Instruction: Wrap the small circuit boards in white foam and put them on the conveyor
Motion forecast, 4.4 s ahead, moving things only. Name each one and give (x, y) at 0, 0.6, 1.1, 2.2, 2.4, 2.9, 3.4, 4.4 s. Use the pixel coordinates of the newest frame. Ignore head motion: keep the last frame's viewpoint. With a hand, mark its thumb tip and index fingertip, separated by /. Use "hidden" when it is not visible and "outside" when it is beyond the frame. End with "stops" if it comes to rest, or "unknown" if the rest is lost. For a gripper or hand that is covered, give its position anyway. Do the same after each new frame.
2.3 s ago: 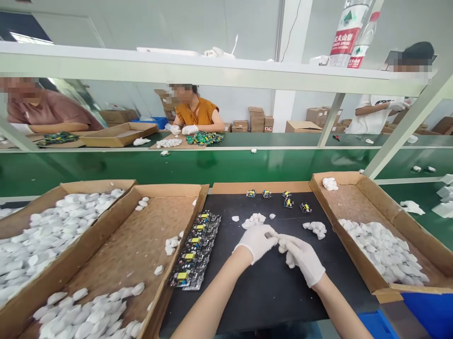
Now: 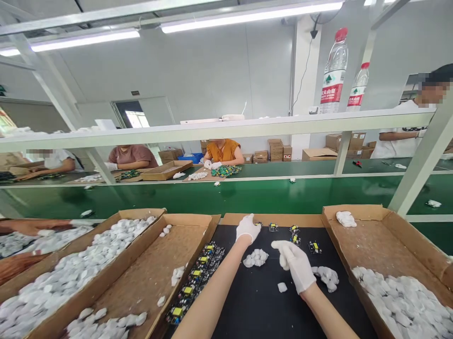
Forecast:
small black circuit board with yellow transformer: (258, 225) (263, 243) (262, 258) (264, 264) stops
white foam piece: hidden (285, 256) (270, 259) (270, 264) stops
left hand: (259, 225)/(257, 219) (267, 249)/(263, 234) (267, 260)/(265, 249) (273, 271)/(274, 254) (272, 266)/(274, 254) (274, 269)/(277, 257) (278, 276)/(277, 258) (274, 269)/(277, 258)
right hand: (280, 243)/(273, 246) (274, 251)/(272, 246) (265, 258)/(262, 251) (266, 260)/(273, 269) (263, 263)/(270, 267) (265, 264)/(271, 270) (269, 254)/(272, 269) (264, 267)/(270, 271)

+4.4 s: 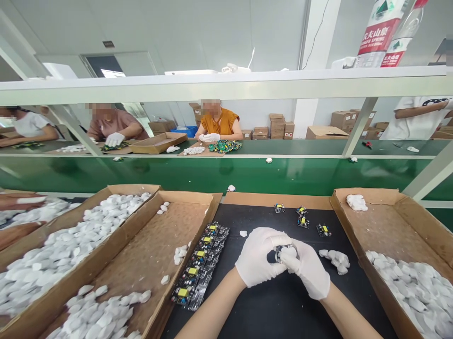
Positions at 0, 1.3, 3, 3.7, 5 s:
left hand: (290, 257)/(293, 245) (300, 273)/(293, 250) (291, 264)/(294, 251) (286, 258)/(292, 243) (301, 278)/(294, 249)
right hand: (279, 254)/(284, 257) (280, 251)/(267, 257) (284, 248)/(283, 263) (274, 252)/(286, 262) (287, 249)/(274, 259)

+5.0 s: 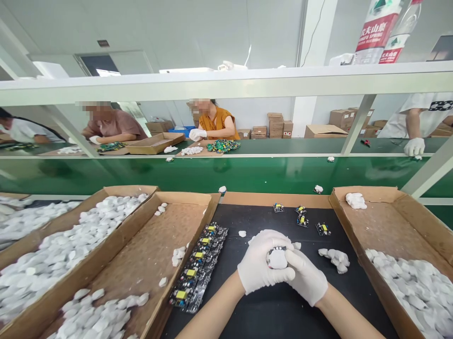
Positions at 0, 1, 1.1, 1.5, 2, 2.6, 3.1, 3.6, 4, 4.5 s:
small black circuit board with yellow transformer: (274, 256) (291, 203) (292, 200) (294, 191) (294, 191) (294, 191) (294, 191) hidden hidden hidden
small black circuit board with yellow transformer: (278, 208) (278, 208) (278, 208) (277, 205) (273, 223) (275, 221) stops
white foam piece: (278, 259) (274, 185) (282, 189) (294, 190) (294, 190) (294, 190) (294, 190) hidden hidden hidden
clump of white foam pieces: hidden hidden hidden (268, 237) (264, 235) (265, 257) (272, 244) stops
left hand: (301, 279)/(294, 249) (267, 235)/(262, 241) (268, 236)/(264, 239) (267, 237)/(270, 233) (263, 226)/(266, 222) (261, 227)/(268, 227) (277, 258)/(280, 237) (279, 244)/(280, 235) (279, 241)/(279, 235) (278, 241)/(281, 230)
right hand: (286, 249)/(273, 259) (280, 187)/(284, 186) (284, 187)/(289, 186) (277, 207)/(276, 202) (269, 231)/(266, 227) (274, 249)/(270, 245) (277, 248)/(275, 241) (281, 244)/(279, 242) (280, 243)/(283, 242) (283, 240)/(280, 243)

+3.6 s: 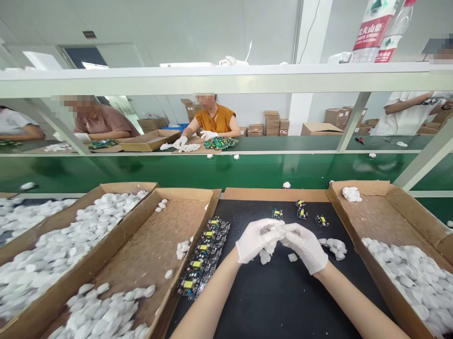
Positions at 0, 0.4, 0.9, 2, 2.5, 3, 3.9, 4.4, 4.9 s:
small black circuit board with yellow transformer: (277, 214) (277, 214) (277, 214) (277, 214) (277, 214) (277, 214) (277, 214) (279, 214) (285, 226)
white foam piece: hidden hidden hidden hidden hidden hidden (288, 260) (302, 236) (291, 236)
clump of white foam pieces: (273, 237) (274, 237) (275, 237) (274, 242) (265, 230) hidden hidden hidden hidden
left hand: (283, 233)/(283, 226) (282, 231)/(282, 226) (282, 231)/(283, 221) (280, 247)/(281, 236) (265, 232)/(266, 234) (281, 240)/(281, 239) (274, 231)/(277, 232) (279, 221)/(278, 211) (286, 233)/(278, 230)
right hand: (284, 233)/(282, 233) (284, 232)/(286, 232) (285, 230)/(283, 233) (283, 238)/(284, 245) (285, 241)/(284, 242) (292, 236)/(284, 230) (291, 268)/(288, 263) (297, 228)/(294, 223) (287, 238)/(285, 233)

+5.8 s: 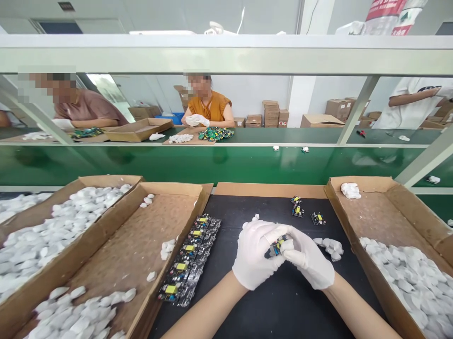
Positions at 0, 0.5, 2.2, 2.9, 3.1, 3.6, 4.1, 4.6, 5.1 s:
small black circuit board with yellow transformer: (277, 247) (278, 253) (273, 254) (275, 257) (275, 256) (280, 257) (279, 255) (276, 252) (274, 252)
white foam piece: (287, 247) (286, 250) (282, 255) (284, 258) (285, 257) (289, 257) (287, 255) (280, 253) (279, 252)
left hand: (284, 245)/(287, 230) (287, 245)/(292, 234) (294, 260)/(292, 239) (295, 265)/(294, 239) (294, 262)/(295, 238) (296, 256)/(300, 240) (297, 263)/(296, 238) (295, 265)/(292, 238) (290, 254)/(289, 235)
right hand: (282, 251)/(274, 232) (278, 249)/(279, 251) (291, 246)/(280, 262) (292, 245)/(281, 255) (291, 248)/(280, 255) (289, 249)/(282, 258) (290, 245)/(286, 262) (290, 246)/(280, 255) (284, 253)/(281, 261)

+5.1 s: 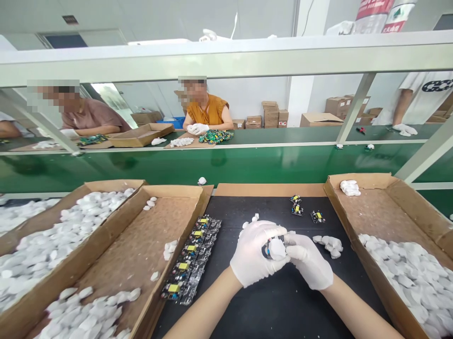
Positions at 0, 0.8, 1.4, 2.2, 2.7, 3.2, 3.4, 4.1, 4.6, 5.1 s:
left hand: (287, 251)/(286, 232) (285, 247)/(286, 232) (289, 257)/(284, 226) (284, 251)/(285, 228) (282, 248)/(285, 230) (282, 247)/(283, 230) (285, 254)/(285, 230) (279, 246)/(283, 230) (282, 247)/(286, 231) (283, 247)/(287, 232)
right hand: (282, 249)/(279, 257) (277, 245)/(284, 255) (275, 244)/(276, 246) (274, 247)/(273, 247) (276, 246)/(276, 251) (273, 245)/(275, 249) (273, 244)/(278, 248) (271, 244)/(276, 249) (275, 240)/(278, 250) (273, 245)/(273, 245)

